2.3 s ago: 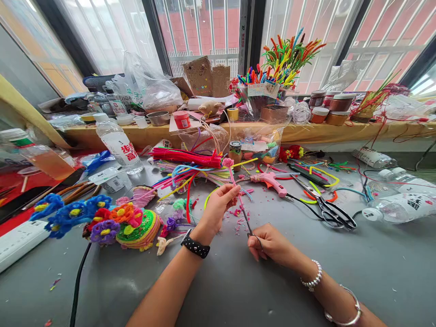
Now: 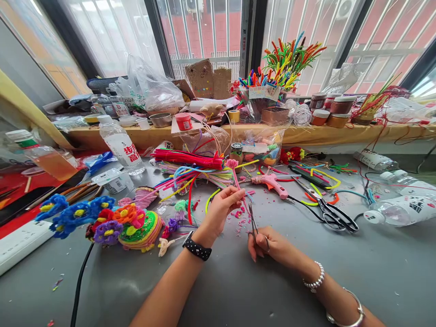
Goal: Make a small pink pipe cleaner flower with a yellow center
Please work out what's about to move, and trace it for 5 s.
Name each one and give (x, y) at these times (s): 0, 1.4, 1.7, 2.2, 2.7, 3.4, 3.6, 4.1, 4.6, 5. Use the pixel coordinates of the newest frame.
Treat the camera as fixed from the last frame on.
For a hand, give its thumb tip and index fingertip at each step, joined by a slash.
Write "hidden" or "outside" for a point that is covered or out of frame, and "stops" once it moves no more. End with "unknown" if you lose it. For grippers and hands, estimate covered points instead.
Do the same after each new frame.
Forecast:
pink pipe cleaner flower: (236, 181) (240, 184) (241, 182) (241, 183) (248, 187) (243, 183) (244, 184) (242, 183) stops
left hand: (244, 192)/(240, 197) (250, 197)/(245, 202) (248, 195)/(248, 195) (246, 193)/(247, 198) (251, 197)/(253, 203) (250, 193)/(250, 198) (251, 195)/(250, 199) (249, 194)/(249, 199) (248, 193)/(247, 197) (245, 192)/(246, 196)
right hand: (259, 233)/(253, 262) (257, 238)/(256, 264) (255, 240)/(256, 264) (259, 243)/(255, 263) (258, 248)/(255, 267) (261, 239)/(256, 267) (259, 239)/(257, 265) (257, 238)/(258, 263) (253, 237)/(260, 262) (251, 237)/(263, 262)

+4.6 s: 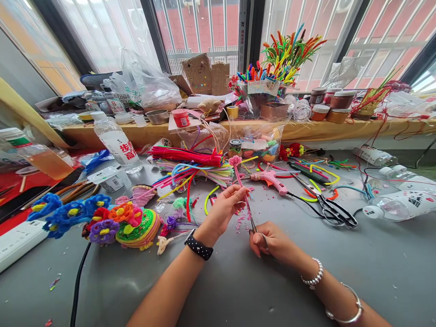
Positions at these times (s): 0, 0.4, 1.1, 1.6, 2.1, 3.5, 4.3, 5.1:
pink pipe cleaner flower: (239, 179) (238, 178) (246, 183) (246, 183) (247, 183) (242, 183) (248, 186) (244, 183)
right hand: (252, 234)/(259, 258) (250, 234)/(263, 258) (257, 238)/(252, 260) (256, 235)/(253, 257) (252, 234)/(254, 255) (256, 240)/(248, 263) (260, 236)/(251, 261) (253, 235)/(259, 258)

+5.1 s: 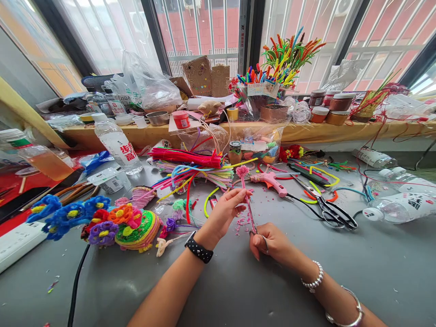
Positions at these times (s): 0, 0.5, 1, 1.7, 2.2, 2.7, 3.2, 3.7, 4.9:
left hand: (246, 192)/(251, 195) (245, 191)/(249, 185) (240, 187)/(243, 188) (248, 193)/(252, 196) (248, 193)/(252, 195) (244, 190)/(248, 191) stops
right hand: (253, 238)/(258, 261) (251, 237)/(258, 262) (249, 239)/(261, 263) (257, 244)/(251, 265) (256, 242)/(256, 265) (252, 238)/(257, 262) (254, 240)/(254, 264) (255, 248)/(250, 263) (252, 245)/(259, 267)

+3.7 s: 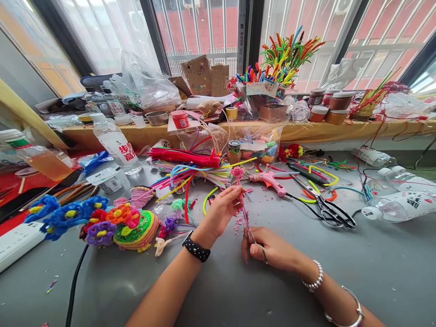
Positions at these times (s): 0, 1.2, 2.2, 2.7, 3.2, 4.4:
small metal scissors: (249, 233) (249, 232) (248, 230) (250, 230) (267, 213) (274, 209)
right hand: (253, 248)/(249, 263) (250, 245)/(257, 267) (256, 243)/(249, 267) (250, 240)/(251, 267) (249, 219)/(250, 231) (259, 207)/(263, 226)

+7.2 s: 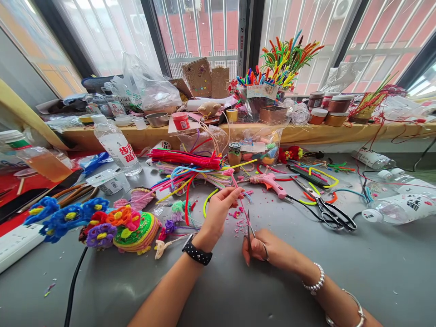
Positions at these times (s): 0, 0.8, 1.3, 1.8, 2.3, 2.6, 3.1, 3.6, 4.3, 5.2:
pink pipe cleaner flower: (236, 185) (240, 187) (235, 185) (246, 194) (250, 196) (239, 187) (240, 189) (238, 187) stops
small metal scissors: (249, 233) (250, 232) (254, 225) (257, 226) (255, 228) (250, 229) (249, 235) (248, 232) (249, 228) (250, 228)
left hand: (242, 190)/(244, 193) (247, 193)/(249, 196) (242, 190)/(245, 194) (251, 202)/(256, 208) (255, 209)/(257, 217) (244, 193)/(248, 200) (247, 195)/(249, 203) (243, 192)/(246, 198) stops
right hand: (252, 241)/(248, 267) (248, 242)/(256, 271) (251, 232)/(256, 265) (262, 233)/(256, 267) (256, 237)/(250, 256) (250, 238)/(249, 258) (256, 256)/(247, 264) (250, 245)/(249, 261) (254, 237)/(248, 257) (257, 236)/(252, 263)

